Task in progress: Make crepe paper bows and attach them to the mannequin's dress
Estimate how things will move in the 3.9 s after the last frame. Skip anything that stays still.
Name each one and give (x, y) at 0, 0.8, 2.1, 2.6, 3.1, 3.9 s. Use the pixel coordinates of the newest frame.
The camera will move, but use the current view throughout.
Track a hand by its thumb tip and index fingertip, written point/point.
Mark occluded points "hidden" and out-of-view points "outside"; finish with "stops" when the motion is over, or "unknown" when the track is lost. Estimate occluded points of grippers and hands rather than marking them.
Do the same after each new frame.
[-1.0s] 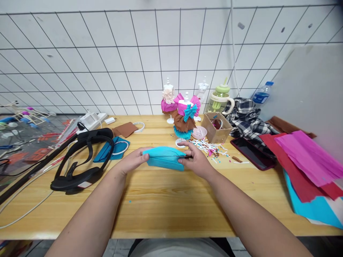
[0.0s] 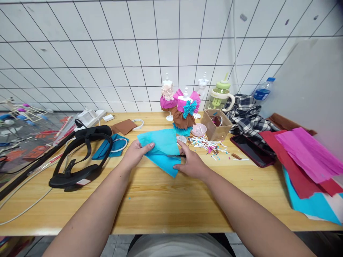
turquoise crepe paper piece: (159, 142) (163, 145) (164, 153) stops
turquoise crepe paper sheet: (166, 166) (169, 173) stops
small dark thread snips: (180, 156) (186, 146) (191, 155) stops
right hand: (174, 167)/(175, 141) (178, 154)/(178, 146) (191, 148)/(195, 162) stops

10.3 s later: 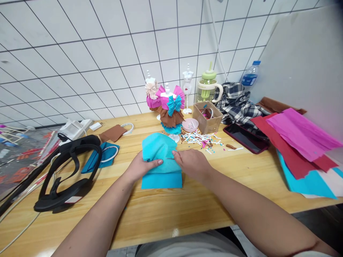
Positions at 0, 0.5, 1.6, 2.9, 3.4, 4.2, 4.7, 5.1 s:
left hand: (164, 162)/(162, 148) (165, 161)/(162, 149) (166, 163)/(164, 149) (162, 153)/(163, 150) (165, 162)/(162, 146) (168, 164)/(165, 148) (169, 166)/(167, 149) (170, 167)/(168, 151)

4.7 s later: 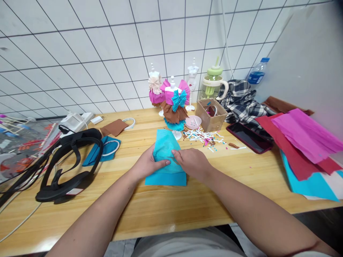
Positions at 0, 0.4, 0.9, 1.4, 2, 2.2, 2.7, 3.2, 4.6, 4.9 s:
turquoise crepe paper piece: (167, 148) (168, 149) (168, 149) (168, 149) (168, 150) (169, 150) (169, 151) (170, 151) (175, 153) (175, 153)
left hand: (171, 162)/(169, 145) (172, 164)/(170, 147) (173, 165)/(171, 149) (175, 166)/(173, 150) (175, 168)/(175, 153) (175, 169)/(176, 155) (176, 170)/(177, 158) (176, 169)/(177, 156) (175, 161)/(177, 146) (174, 161)/(177, 145)
right hand: (173, 151)/(179, 161) (173, 153)/(179, 162) (172, 154)/(179, 162) (170, 155)/(177, 162) (169, 155)/(176, 163) (169, 156)/(175, 163) (168, 157)/(175, 164) (168, 157)/(175, 163) (172, 152)/(176, 161) (172, 152)/(176, 161)

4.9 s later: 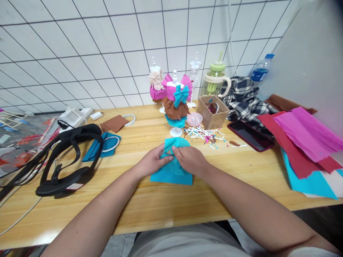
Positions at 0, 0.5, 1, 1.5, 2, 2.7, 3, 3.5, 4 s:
turquoise crepe paper piece: (175, 150) (176, 151) (176, 149) (172, 152) (169, 161) (167, 168) (156, 146) (157, 145) (158, 144)
turquoise crepe paper sheet: (171, 176) (171, 176) (171, 176) (160, 166) (121, 149) stops
small dark thread snips: (170, 154) (169, 156) (170, 154) (183, 145) (182, 145) (179, 152) (179, 143) (170, 153) (171, 151)
left hand: (175, 158)/(177, 141) (177, 161)/(181, 147) (175, 161)/(178, 145) (153, 171)/(162, 163) (157, 148)/(155, 140) (166, 170)/(163, 168) (158, 150)/(157, 148) (159, 152)/(157, 148) (161, 151)/(157, 148)
right hand: (173, 148)/(176, 158) (172, 149)/(175, 161) (173, 148)/(178, 159) (182, 153)/(182, 145) (181, 153)/(179, 146) (174, 154)/(171, 145) (179, 141)/(177, 148) (170, 153)/(173, 160) (173, 150)/(173, 157)

